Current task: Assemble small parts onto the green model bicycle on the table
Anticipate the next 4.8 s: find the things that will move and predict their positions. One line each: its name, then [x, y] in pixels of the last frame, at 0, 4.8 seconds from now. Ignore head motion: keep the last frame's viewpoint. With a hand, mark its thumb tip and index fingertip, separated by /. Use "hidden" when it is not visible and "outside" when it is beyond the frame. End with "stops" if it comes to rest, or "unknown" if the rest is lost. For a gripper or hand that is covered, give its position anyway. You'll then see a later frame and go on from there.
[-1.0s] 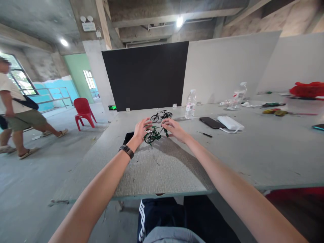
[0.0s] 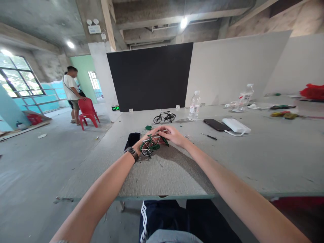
small black screwdriver: [212, 137] [170, 135]
right hand: [158, 132]/[155, 132] [167, 136]/[166, 138]

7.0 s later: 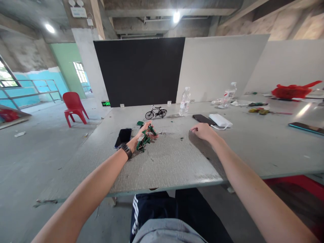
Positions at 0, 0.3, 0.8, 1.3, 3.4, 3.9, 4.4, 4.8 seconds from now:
small black screwdriver: [194, 130] [194, 130] [194, 130] [194, 130] [183, 131] [189, 127] [189, 130] [188, 130]
right hand: [195, 131]/[190, 131] [196, 131]/[190, 131] [196, 131]/[190, 131] [195, 131]/[190, 132] [178, 134]/[180, 134] [185, 129]/[185, 130] [185, 132]/[186, 133] [188, 127]/[187, 128]

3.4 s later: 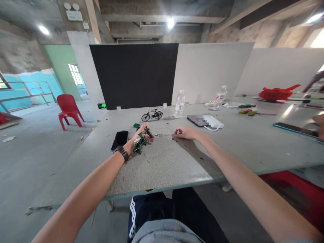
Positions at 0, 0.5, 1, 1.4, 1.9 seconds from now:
small black screwdriver: [178, 132] [184, 129] [184, 131] [183, 131] [181, 132]
right hand: [173, 136]/[175, 135] [180, 130]/[180, 131] [180, 133]/[181, 134] [183, 128]/[182, 130] [181, 132]/[178, 133]

